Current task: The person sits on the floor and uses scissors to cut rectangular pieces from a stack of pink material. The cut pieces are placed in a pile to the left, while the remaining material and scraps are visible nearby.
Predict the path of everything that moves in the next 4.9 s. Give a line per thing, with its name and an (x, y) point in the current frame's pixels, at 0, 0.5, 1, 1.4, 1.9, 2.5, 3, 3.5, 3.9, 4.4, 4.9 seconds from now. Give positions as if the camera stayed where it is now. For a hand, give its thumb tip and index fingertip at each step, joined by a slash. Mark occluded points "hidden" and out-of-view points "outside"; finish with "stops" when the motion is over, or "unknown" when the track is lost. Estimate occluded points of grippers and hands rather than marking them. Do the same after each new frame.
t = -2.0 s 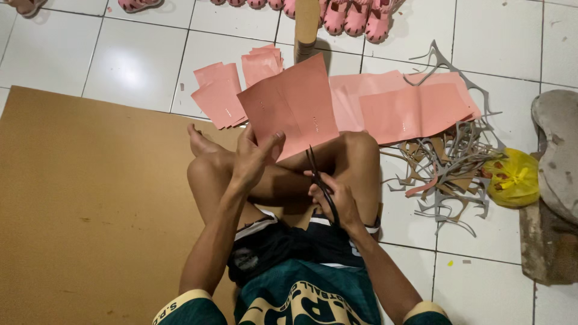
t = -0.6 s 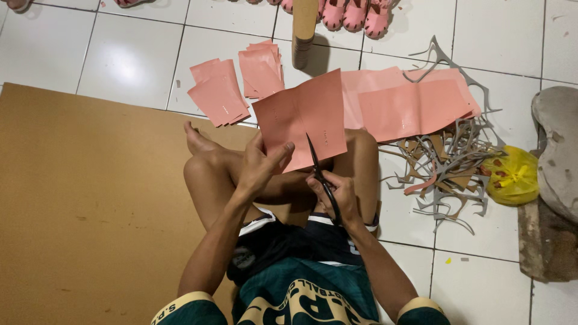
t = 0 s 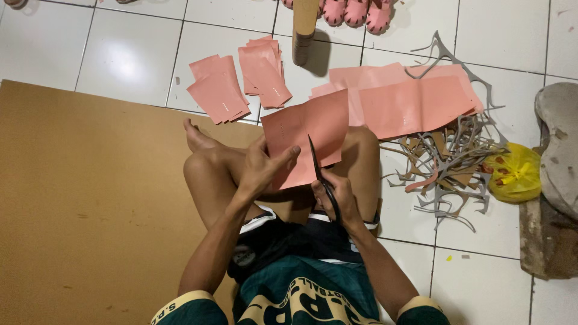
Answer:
black scissors: (322, 180) (323, 180) (331, 184) (349, 179) (344, 178) (346, 180) (346, 176) (395, 117) (373, 119) outside (376, 162)
pink sheet piece: (303, 136) (307, 153) (304, 171) (266, 120) (236, 104) (217, 97) stops
small pink rectangle: hidden hidden (316, 157) (316, 157) (316, 157) (310, 129) (265, 70) stops
long pink sheet: (416, 106) (416, 106) (416, 106) (416, 106) (416, 106) (416, 106) (416, 106) (416, 106) (417, 98) (526, 66) (398, 128)
left hand: (297, 149)/(292, 145) (303, 150)/(299, 144) (313, 168)/(309, 157) (246, 131)/(240, 128) (238, 122)/(225, 111) (301, 120)/(294, 117) (264, 82)/(249, 73) (356, 104)/(361, 91) (362, 119)/(361, 87) (357, 123)/(359, 88) (352, 152)/(359, 147)
right hand: (313, 183)/(315, 190) (315, 184)/(316, 189) (325, 187)/(317, 191) (350, 170)/(334, 175) (342, 170)/(330, 175) (345, 173)/(332, 177) (345, 171)/(332, 174) (382, 117)/(396, 113) (376, 126)/(381, 113) outside (354, 171)/(362, 161)

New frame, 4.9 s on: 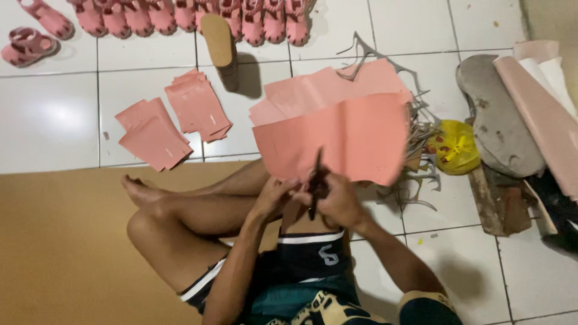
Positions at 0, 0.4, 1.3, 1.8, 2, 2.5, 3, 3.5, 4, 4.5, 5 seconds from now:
black scissors: (316, 183) (356, 152) (306, 200) (300, 204) (300, 205) (305, 209) (299, 209) (298, 209) (299, 205) (295, 211) (299, 213)
long pink sheet: (332, 142) (289, 173) (227, 155) (225, 162) (231, 168) (238, 177) (234, 191) (241, 197) (236, 190) (239, 193) (239, 200)
left hand: (295, 176)/(303, 167) (248, 191)/(249, 185) (221, 166)/(211, 173) (220, 180)/(209, 159) (227, 185)/(221, 167) (219, 184)/(218, 172) (217, 203)/(216, 189) (214, 204)/(211, 184) (231, 204)/(222, 213) (221, 203)/(218, 191) (226, 214)/(221, 202)
right hand: (297, 197)/(303, 185) (339, 157)/(350, 149) (301, 207)/(294, 191) (292, 209)/(286, 204) (291, 210)/(291, 212) (296, 217)/(292, 212) (290, 214)/(290, 216) (292, 219)/(297, 225) (292, 211)/(299, 213) (287, 221)/(296, 216) (288, 219)/(297, 220)

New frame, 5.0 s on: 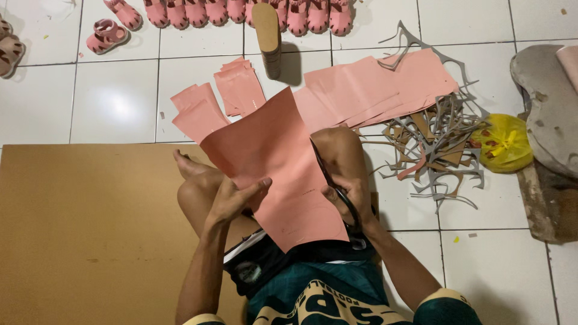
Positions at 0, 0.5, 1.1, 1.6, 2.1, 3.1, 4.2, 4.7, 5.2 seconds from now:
black scissors: (333, 187) (344, 184) (369, 182) (360, 174) (436, 179) (390, 158) (404, 174) (329, 227) (324, 215)
long pink sheet: (278, 170) (292, 176) (314, 184) (222, 173) (233, 168) (319, 157) stops
thin pink strip: hidden hidden (363, 137) (329, 185) (403, 161) hidden hidden hidden hidden
left hand: (266, 182)/(262, 172) (281, 199)/(284, 192) (304, 206)/(305, 183) (213, 184)/(206, 175) (226, 192)/(227, 177) (282, 179)/(282, 170) (293, 179)/(293, 174) (299, 175)/(298, 168) (299, 177)/(295, 174)
right hand: (324, 190)/(331, 195) (337, 188)/(336, 190) (364, 186)/(364, 197) (342, 175)/(357, 160) (423, 167)/(435, 158) (373, 156)/(383, 150) (388, 166)/(401, 163) (324, 227)/(314, 227) (316, 213)/(310, 216)

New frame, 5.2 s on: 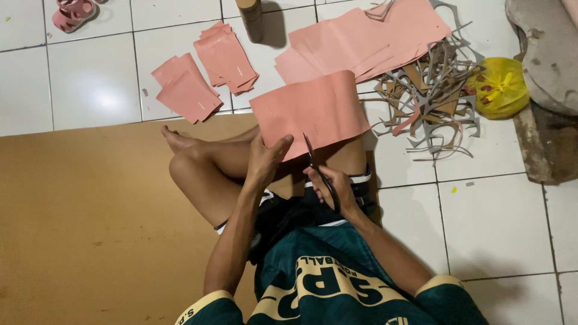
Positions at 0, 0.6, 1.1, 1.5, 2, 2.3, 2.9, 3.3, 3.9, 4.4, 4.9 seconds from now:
black scissors: (319, 173) (317, 164) (312, 152) (311, 148) (307, 140) (303, 142) (322, 131) (338, 125) (341, 125) (336, 125) (332, 128)
long pink sheet: (309, 114) (310, 115) (311, 117) (311, 118) (328, 113) stops
small pink rectangle: hidden hidden hidden hidden (281, 141) (278, 142) (266, 134) (238, 116) (217, 105) (185, 98) (185, 98)
left hand: (290, 136)/(286, 134) (290, 136)/(286, 133) (288, 132)/(282, 127) (287, 133)/(283, 128) (289, 144)/(284, 133) (284, 145)/(279, 131) (252, 135)/(255, 131) (227, 131)/(227, 128) (221, 117)/(214, 111) (232, 109)/(233, 102) (210, 129)/(208, 125)
right hand: (310, 172)/(306, 176) (306, 164)/(308, 177) (305, 152)/(309, 166) (303, 150)/(309, 164) (297, 141)/(306, 153) (293, 143)/(304, 158) (319, 123)/(309, 133) (339, 115)/(324, 123) (339, 117)/(327, 122) (332, 117)/(323, 121) (326, 121)/(320, 123)

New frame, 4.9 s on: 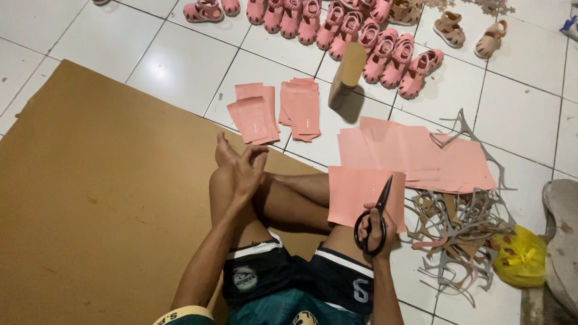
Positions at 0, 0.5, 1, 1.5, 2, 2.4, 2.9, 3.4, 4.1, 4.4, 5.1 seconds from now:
black scissors: (376, 217) (374, 216) (375, 215) (375, 215) (377, 216) (383, 219) (370, 259) (358, 249) (357, 243) (356, 239) (359, 225)
left hand: (265, 157)/(264, 153) (302, 161)/(305, 155) (303, 161)/(306, 157) (305, 163)/(306, 158) (331, 192)/(328, 173) (338, 198)/(342, 198) (350, 198)/(347, 198) (354, 207)/(350, 203) (355, 210)/(348, 207) (353, 212)/(347, 209) (347, 214)/(343, 211)
right hand: (374, 209)/(365, 206) (372, 208)/(363, 206) (370, 207)/(363, 206) (369, 206)/(362, 206) (372, 208)/(365, 206) (381, 213)/(370, 209) (366, 256)/(354, 260) (355, 248)/(340, 243) (352, 241)/(340, 245) (351, 234)/(339, 243) (354, 221)/(347, 236)

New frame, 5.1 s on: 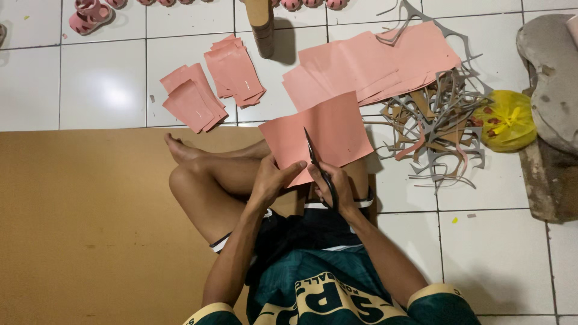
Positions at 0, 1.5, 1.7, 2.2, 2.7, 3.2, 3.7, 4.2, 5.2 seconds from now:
black scissors: (319, 167) (386, 152) (381, 148) (378, 137) (399, 150) (332, 173) (331, 169) (333, 168) (342, 173)
long pink sheet: (318, 137) (338, 134) (335, 134) (330, 142) (323, 142) (298, 93) (304, 102) (312, 112) (331, 148)
small pink rectangle: (285, 149) (250, 85) stops
left hand: (302, 162)/(300, 160) (312, 127)/(304, 120) (312, 137)/(315, 131) (315, 151)/(314, 148) (308, 154)/(309, 142) (277, 119)/(276, 116) (284, 125)/(282, 116) (292, 133)/(291, 122) (318, 145)/(317, 136)
right hand: (310, 166)/(314, 181) (373, 142)/(376, 145) (364, 150)/(371, 144) (362, 143)/(369, 134) (382, 149)/(397, 141) (323, 177)/(318, 165) (320, 173)/(319, 177) (327, 174)/(321, 169) (332, 174)/(336, 186)

